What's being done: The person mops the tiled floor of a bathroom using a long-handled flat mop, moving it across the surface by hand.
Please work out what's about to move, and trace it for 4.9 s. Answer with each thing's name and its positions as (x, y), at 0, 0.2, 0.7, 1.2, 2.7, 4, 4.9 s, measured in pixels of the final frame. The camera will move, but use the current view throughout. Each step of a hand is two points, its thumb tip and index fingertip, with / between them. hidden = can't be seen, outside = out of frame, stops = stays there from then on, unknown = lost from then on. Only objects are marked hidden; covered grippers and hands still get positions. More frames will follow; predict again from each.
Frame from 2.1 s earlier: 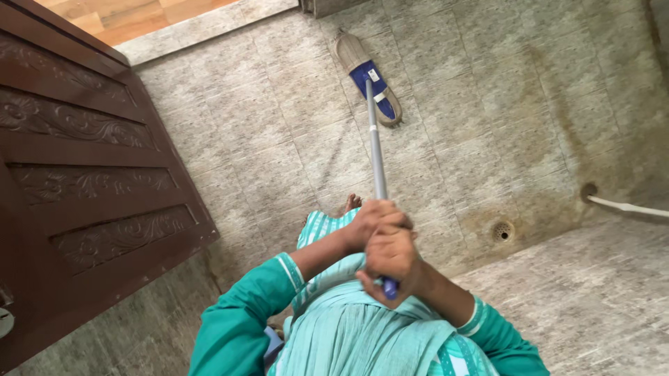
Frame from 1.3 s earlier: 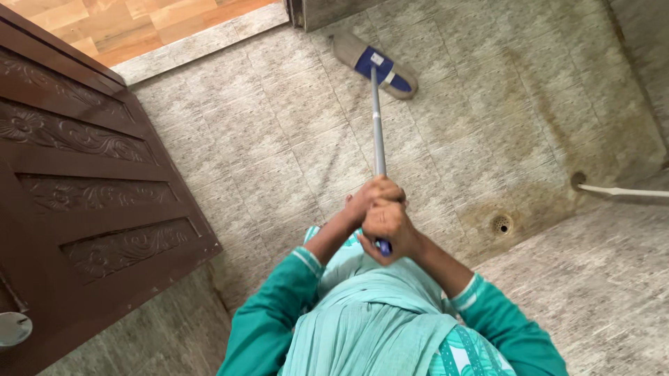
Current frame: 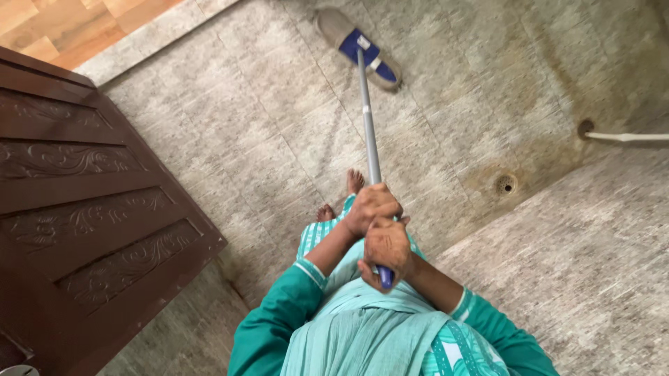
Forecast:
long-handled blue and grey flat mop: (367, 115) (375, 75) (414, 13) (401, 85) outside outside outside
left hand: (407, 220)/(396, 216) (401, 178)/(393, 173) (436, 101)/(428, 100) (417, 176)/(410, 174) (429, 94)/(428, 86) outside outside
right hand: (362, 260)/(372, 263) (359, 211)/(370, 214) (403, 129)/(415, 130) (379, 214)/(388, 214) (397, 98)/(406, 104) outside outside

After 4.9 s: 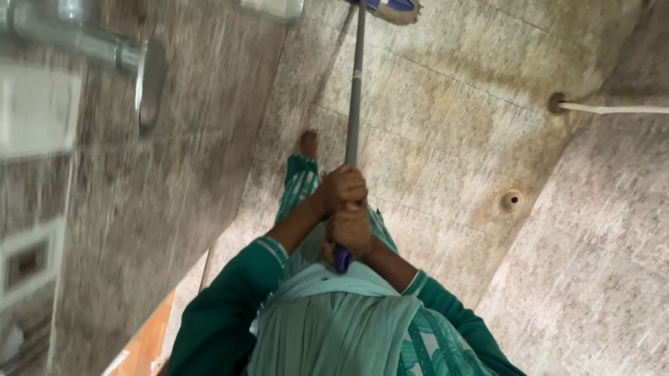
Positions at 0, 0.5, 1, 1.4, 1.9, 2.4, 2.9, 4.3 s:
long-handled blue and grey flat mop: (356, 79) outside outside (376, 15) outside (405, 39) (408, 23) (462, 143)
left hand: (366, 202)/(357, 198) (381, 55)/(371, 51) (385, 92)/(375, 89) (378, 149)/(369, 144) (398, 50)/(392, 45) (403, 153)/(389, 151) (389, 148)/(379, 147) (439, 244)/(424, 237)
right hand: (327, 240)/(336, 240) (342, 61)/(346, 59) (346, 108)/(350, 109) (338, 173)/(344, 174) (368, 64)/(372, 63) (356, 183)/(362, 185) (350, 172)/(357, 166) (409, 272)/(413, 276)

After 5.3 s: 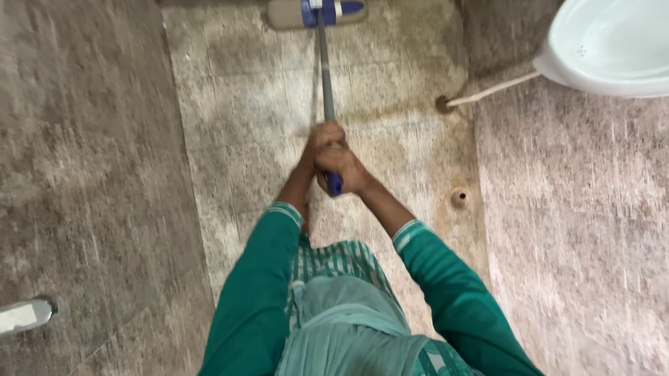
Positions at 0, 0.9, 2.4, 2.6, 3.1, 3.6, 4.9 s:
long-handled blue and grey flat mop: (325, 70) (414, 196) (501, 205) (486, 180) (487, 65) (497, 103) (505, 79)
left hand: (347, 145)/(339, 143) (438, 270)/(427, 267) (512, 277)/(504, 278) (490, 256)/(486, 256) (484, 142)/(477, 143) (497, 184)/(491, 185) (499, 170)/(491, 166)
right hand: (321, 170)/(324, 171) (431, 316)/(438, 320) (521, 323)/(533, 327) (497, 299)/(504, 300) (481, 160)/(487, 157) (494, 207)/(501, 207) (497, 186)/(504, 182)

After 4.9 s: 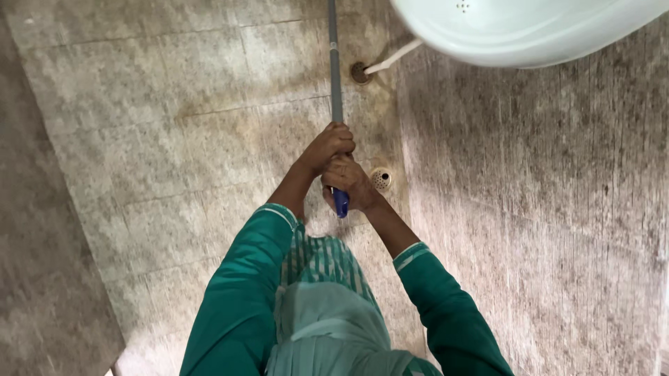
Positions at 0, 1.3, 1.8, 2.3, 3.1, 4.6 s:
long-handled blue and grey flat mop: (333, 51) (274, 323) outside (262, 308) outside (175, 297)
left hand: (350, 164)/(342, 160) (306, 352)/(304, 350) outside (298, 337)/(296, 337) outside (260, 339)/(253, 339)
right hand: (327, 189)/(329, 185) outside outside outside outside outside

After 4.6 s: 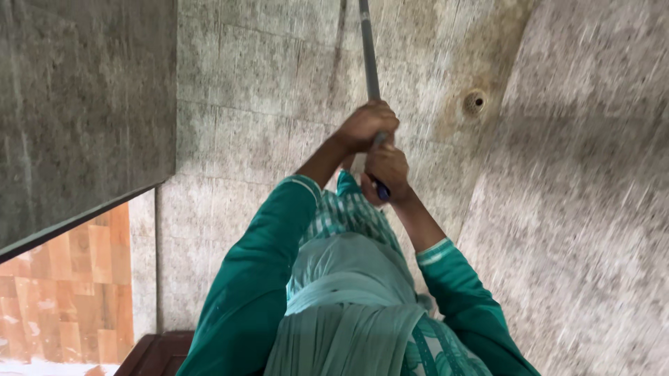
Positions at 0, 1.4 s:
right hand: (363, 170)/(370, 175) (347, 166)/(348, 170)

